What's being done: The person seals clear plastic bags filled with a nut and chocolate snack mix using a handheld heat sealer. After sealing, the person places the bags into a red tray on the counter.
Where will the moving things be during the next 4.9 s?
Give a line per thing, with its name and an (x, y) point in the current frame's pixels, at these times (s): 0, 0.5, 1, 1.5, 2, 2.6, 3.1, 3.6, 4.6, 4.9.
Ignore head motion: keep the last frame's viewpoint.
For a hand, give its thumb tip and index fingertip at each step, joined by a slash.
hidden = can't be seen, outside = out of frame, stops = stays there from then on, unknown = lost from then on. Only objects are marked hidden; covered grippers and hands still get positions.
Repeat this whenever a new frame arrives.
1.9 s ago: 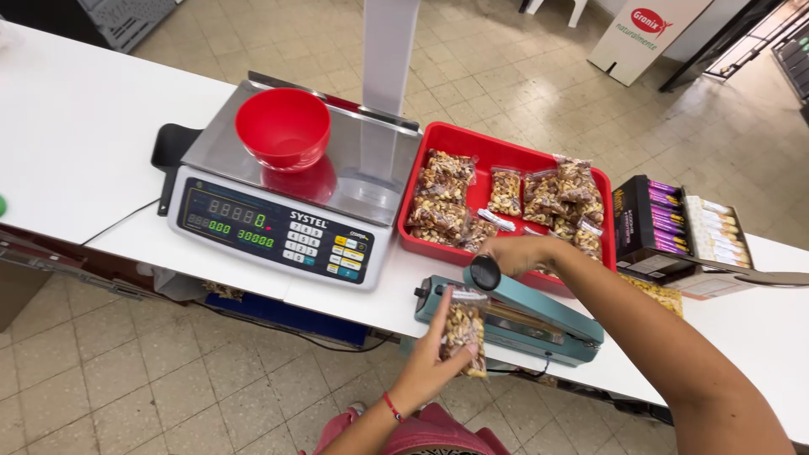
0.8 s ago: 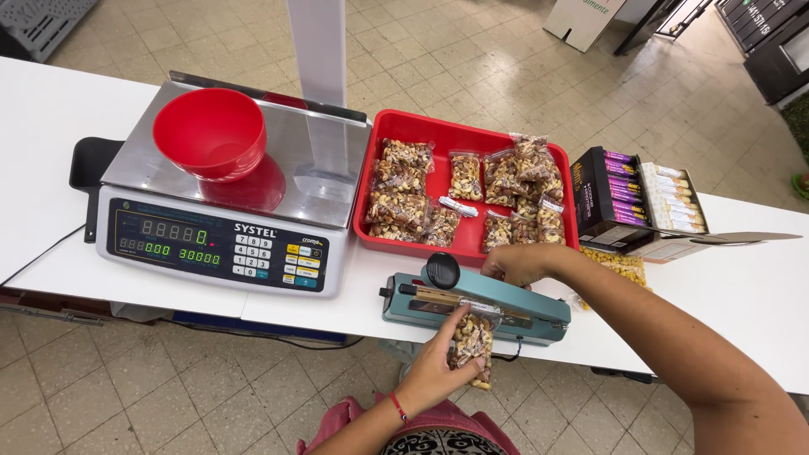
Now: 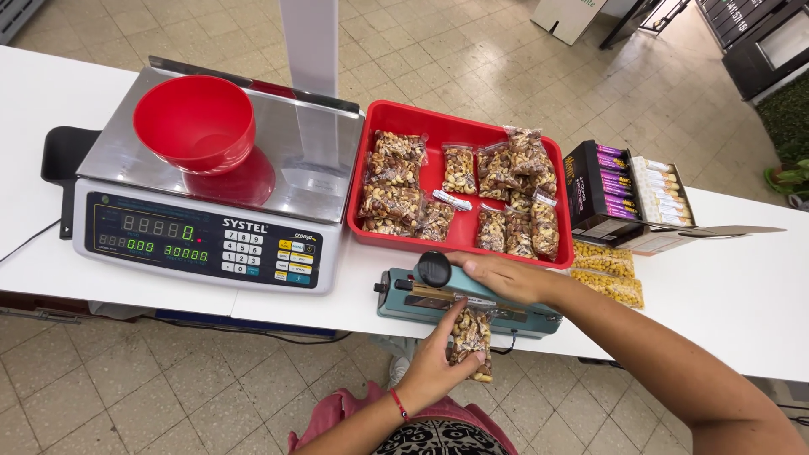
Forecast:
left hand: (482, 355)/(464, 299) (482, 354)/(463, 302) (477, 354)/(466, 304) (477, 364)/(473, 310) (459, 362)/(472, 309) (458, 363)/(473, 309) (464, 362)/(473, 308) (471, 364)/(475, 310) stops
right hand: (468, 267)/(443, 257) (452, 270)/(428, 261) (446, 274)/(423, 264) (438, 276)/(417, 259) (438, 272)/(420, 254) (439, 273)/(421, 255) (446, 269)/(424, 259) (499, 279)/(489, 284) (486, 281)/(485, 292) (510, 282)/(532, 285)

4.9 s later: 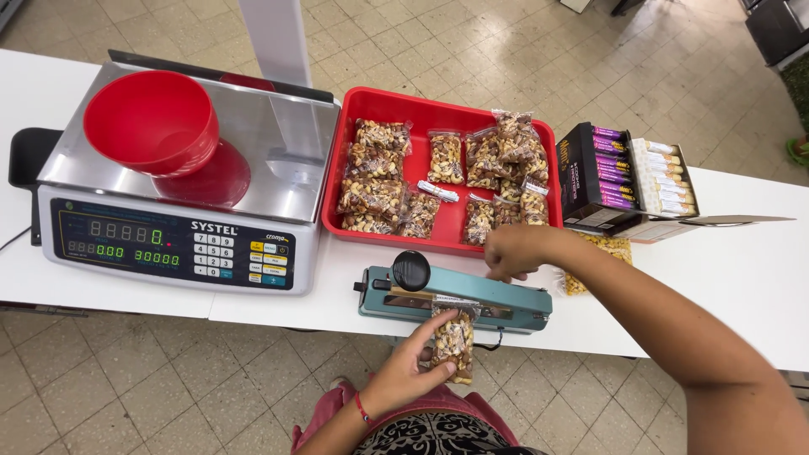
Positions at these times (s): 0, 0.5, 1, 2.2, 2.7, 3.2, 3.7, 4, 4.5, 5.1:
clear bag of nut mix: (453, 340) (462, 356) (500, 312) (467, 151) (456, 144) (455, 152) stops
left hand: (452, 367)/(457, 312) (458, 388)/(472, 327) (512, 343)/(513, 274) (465, 151)/(477, 106) (433, 169)/(440, 149) (422, 192)/(425, 185) (418, 190)/(418, 193) (408, 183)/(408, 188) (423, 187)/(421, 184) (421, 186)/(422, 185)
right hand: (492, 279)/(515, 283) (525, 257)/(510, 262) (575, 247)/(546, 263) (537, 229)/(516, 234) (466, 169)/(455, 144) (456, 200)/(456, 194) (458, 206)/(459, 204) (457, 208)/(459, 203) (450, 199)/(455, 192) (470, 187)/(470, 190)

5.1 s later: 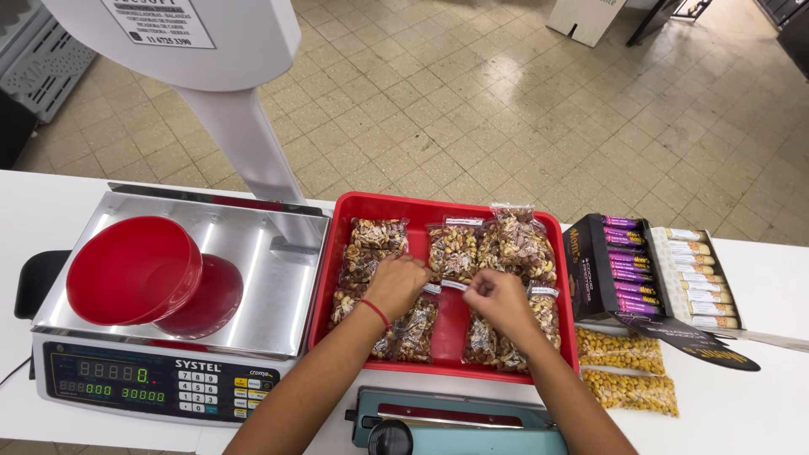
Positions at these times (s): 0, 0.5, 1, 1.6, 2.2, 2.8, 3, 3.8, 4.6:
clear bag of nut mix: (416, 330) (416, 330) (421, 329) (421, 340) (446, 343) (442, 346) (443, 348) stops
small white paper label strip: (455, 286) (457, 278) (466, 274) (444, 317) (471, 324) hidden hidden hidden hidden
left hand: (419, 288)/(421, 286) (428, 321)/(412, 302) (434, 325)/(436, 298) (433, 328)/(430, 323) (452, 341)/(458, 325) (437, 332)/(440, 334) (439, 336)/(441, 336) stops
right hand: (470, 294)/(470, 297) (474, 287)/(478, 291) (477, 285)/(488, 290) (453, 332)/(445, 330) (483, 335)/(475, 346) (486, 331)/(490, 340) (489, 339)/(499, 344) (490, 347)/(499, 346) (464, 346)/(457, 327)

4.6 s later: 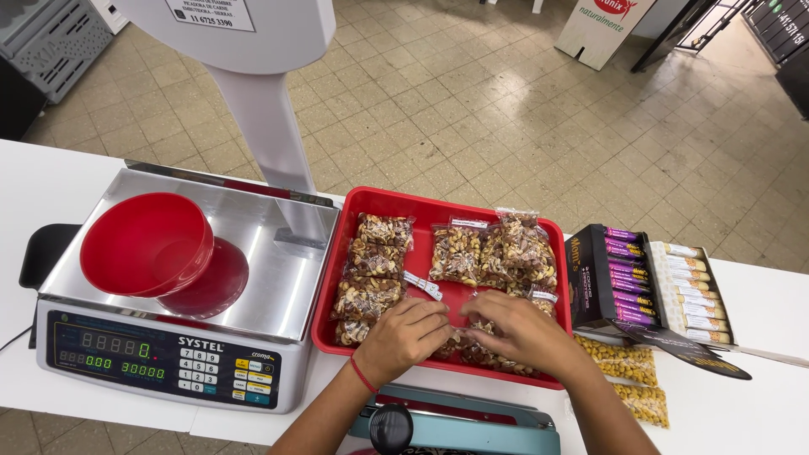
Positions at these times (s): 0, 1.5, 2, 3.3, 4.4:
clear bag of nut mix: (450, 340) (444, 341) (445, 342) (297, 428) outside
left hand: (448, 326)/(450, 326) (443, 326)/(447, 325) (448, 334)/(454, 323) (302, 426)/(274, 374) outside/(434, 434)
right hand: (465, 337)/(459, 319) (462, 346)/(454, 331) (460, 343)/(455, 328) (302, 374)/(294, 364) (455, 429)/(444, 431)

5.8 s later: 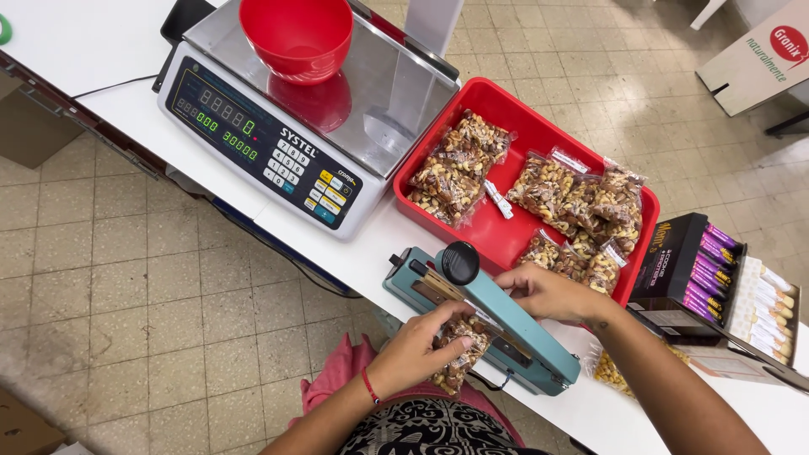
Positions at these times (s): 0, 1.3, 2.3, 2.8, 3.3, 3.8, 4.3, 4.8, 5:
clear bag of nut mix: (460, 349) (456, 355) (457, 356) (457, 355) (457, 352) (458, 352) (441, 358) (445, 374) (453, 379)
small white paper label strip: (482, 315) (480, 320) (480, 323) (482, 322) (481, 320) (480, 321) (460, 342) (459, 354) (468, 359)
left hand: (469, 341)/(474, 310) (464, 344)/(471, 315) (464, 346)/(474, 316) (465, 346)/(474, 316) (463, 345)/(474, 315) (462, 348)/(476, 319) (436, 373)/(447, 346) (439, 394)/(459, 360) (443, 399)/(464, 368)
right hand: (492, 316)/(484, 317) (502, 330)/(499, 326) (482, 331)/(477, 321) (480, 326)/(460, 301) (506, 293)/(479, 284) (511, 289)/(487, 274) (533, 352)/(547, 328) (481, 364)/(478, 352) (479, 372)/(486, 345)

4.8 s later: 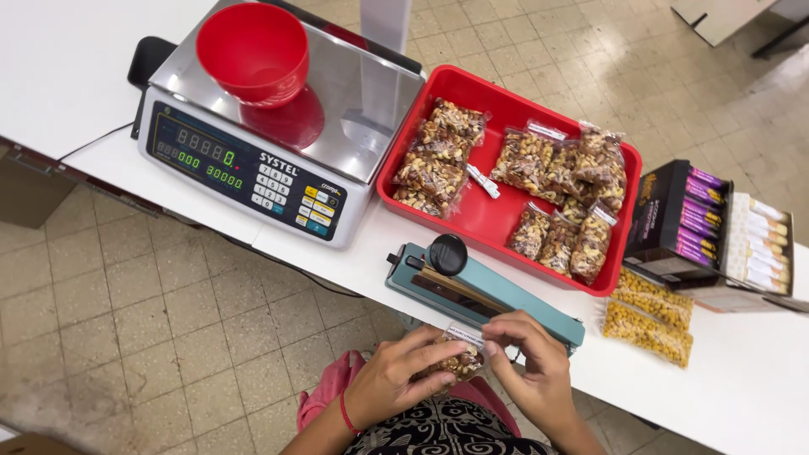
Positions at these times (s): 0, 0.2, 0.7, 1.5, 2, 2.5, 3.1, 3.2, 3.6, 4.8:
clear bag of nut mix: (455, 358) (463, 361) (470, 365) (459, 356) (462, 351) (465, 351) (489, 352) (489, 349) (486, 345) (487, 341)
small white paper label strip: (465, 336) (475, 340) (482, 345) (478, 331) (480, 321) (486, 329) (505, 335) (504, 332) (505, 327) (500, 325)
left hand: (453, 376)/(465, 343) (457, 380)/(471, 349) (464, 382)/(481, 351) (460, 363)/(475, 335) (467, 354)/(479, 322) (463, 363)/(476, 341) (483, 369)/(487, 345) (482, 367)/(485, 341) (479, 365)/(484, 332) (483, 361)/(495, 330)
right hand: (487, 343)/(482, 332) (487, 349)/(489, 324) (490, 351)/(498, 338) (503, 353)/(511, 337) (500, 335)/(499, 328) (569, 330)/(573, 318) (515, 347)/(521, 334) (518, 346)/(523, 334) (519, 337)/(529, 323) (509, 331)/(506, 327)

